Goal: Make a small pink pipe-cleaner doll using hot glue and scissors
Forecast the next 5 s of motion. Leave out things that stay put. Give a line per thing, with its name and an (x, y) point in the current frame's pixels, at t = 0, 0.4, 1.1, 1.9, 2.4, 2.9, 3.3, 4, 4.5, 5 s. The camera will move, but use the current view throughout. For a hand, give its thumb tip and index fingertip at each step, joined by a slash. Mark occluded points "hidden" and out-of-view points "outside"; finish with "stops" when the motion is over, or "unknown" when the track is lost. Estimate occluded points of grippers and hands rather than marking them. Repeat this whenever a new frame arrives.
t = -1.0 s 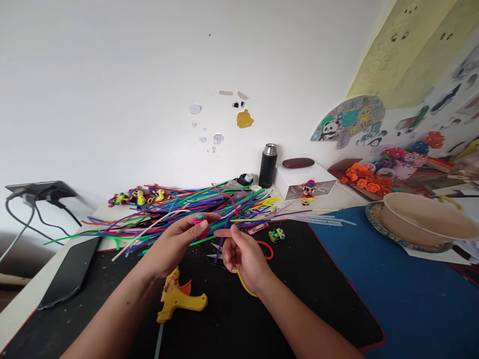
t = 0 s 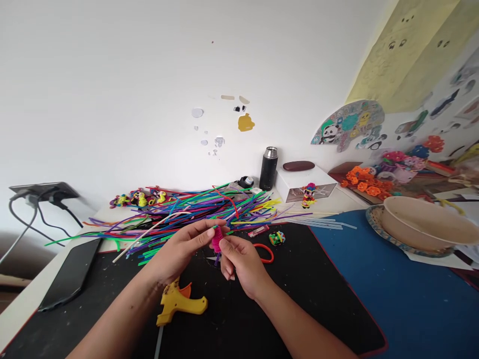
left hand: (216, 228)/(225, 222) (218, 229)/(223, 227) (218, 226)/(217, 231) (216, 223)/(219, 220) (220, 229)/(222, 221) (222, 233)/(223, 224) (221, 230)/(224, 221) (225, 235)/(226, 228) (224, 233)/(227, 224) (223, 235)/(223, 226)
right hand: (220, 237)/(213, 252) (216, 240)/(213, 251) (212, 244)/(212, 254) (220, 236)/(216, 250) (220, 236)/(217, 251) (215, 240)/(214, 252) stops

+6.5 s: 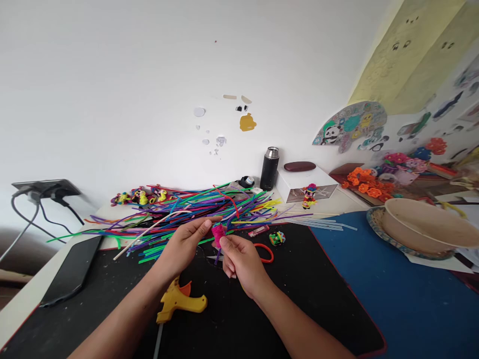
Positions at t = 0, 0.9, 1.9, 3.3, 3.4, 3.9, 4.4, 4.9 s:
left hand: (215, 220)/(222, 220) (226, 237)/(227, 229) (220, 236)/(224, 226) (218, 227)/(220, 221) (217, 226)/(218, 221) (217, 226)/(217, 221) (216, 225)/(216, 219) (218, 228)/(217, 224)
right hand: (221, 235)/(214, 249) (214, 243)/(214, 251) (214, 243)/(218, 254) (225, 231)/(220, 253) (225, 231)/(225, 253) (221, 236)/(211, 249) (224, 233)/(216, 247) (220, 236)/(210, 249)

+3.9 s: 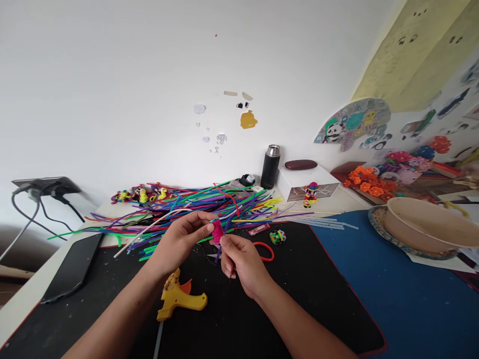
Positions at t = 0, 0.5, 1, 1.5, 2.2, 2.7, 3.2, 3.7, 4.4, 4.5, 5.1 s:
left hand: (217, 224)/(217, 219) (217, 223)/(216, 217) (218, 227)/(218, 222) (218, 224)/(219, 219) (218, 225)/(220, 220) (217, 223)/(220, 210) (218, 224)/(220, 219) (219, 225)/(220, 219) (216, 222)/(218, 216) (216, 223)/(220, 216) (219, 225)/(222, 218)

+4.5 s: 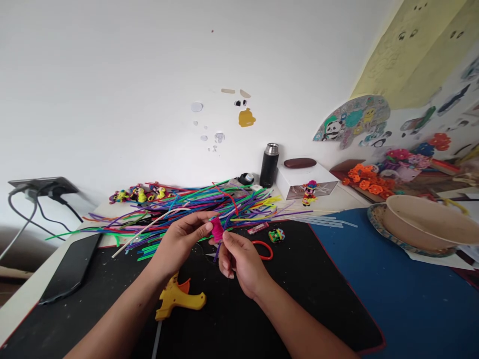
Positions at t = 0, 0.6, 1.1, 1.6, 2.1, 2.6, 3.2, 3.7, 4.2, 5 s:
left hand: (214, 222)/(217, 216) (217, 225)/(220, 217) (223, 245)/(225, 214) (223, 240)/(224, 213) (223, 240)/(224, 215) (226, 247)/(226, 211) (225, 246)/(227, 220) (228, 251)/(228, 218) (227, 246)/(225, 224) (228, 248)/(228, 226)
right hand: (224, 230)/(212, 246) (224, 229)/(212, 246) (224, 229)/(227, 252) (226, 228)/(226, 251) (225, 228)/(224, 251) (225, 229)/(219, 249) stops

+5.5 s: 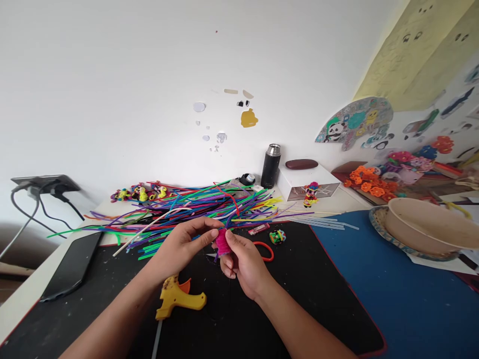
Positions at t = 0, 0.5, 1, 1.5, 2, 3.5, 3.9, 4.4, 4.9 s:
pink coiled pipe-cleaner doll body: (222, 241) (221, 244) (216, 233) (215, 227) (216, 230) (215, 234) (213, 236) (214, 240) (216, 241)
left hand: (219, 230)/(223, 230) (222, 230)/(221, 232) (213, 219)/(212, 222) (208, 215)/(209, 215) (212, 219)/(212, 217) (215, 224)/(214, 221) (216, 225)/(215, 224) (215, 227)/(216, 227) (218, 229)/(219, 230)
right hand: (230, 227)/(216, 248) (225, 229)/(214, 250) (227, 227)/(220, 249) (225, 230)/(212, 245) (225, 229)/(212, 245) (228, 227)/(222, 242) (227, 229)/(223, 239) (223, 232)/(222, 240) (221, 235)/(223, 243)

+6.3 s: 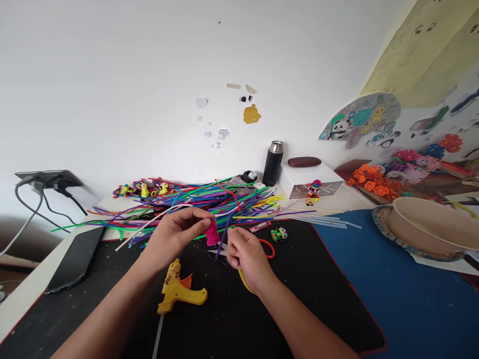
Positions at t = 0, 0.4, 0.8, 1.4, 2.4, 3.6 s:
left hand: (214, 221)/(214, 221) (214, 222)/(214, 223) (217, 224)/(217, 224) (219, 227)/(219, 229) (217, 220)/(216, 221) (225, 248)/(228, 218)
right hand: (225, 228)/(234, 246) (222, 232)/(222, 238) (221, 232)/(224, 238) (220, 237)/(224, 242) (207, 249)/(212, 249) (223, 230)/(220, 246)

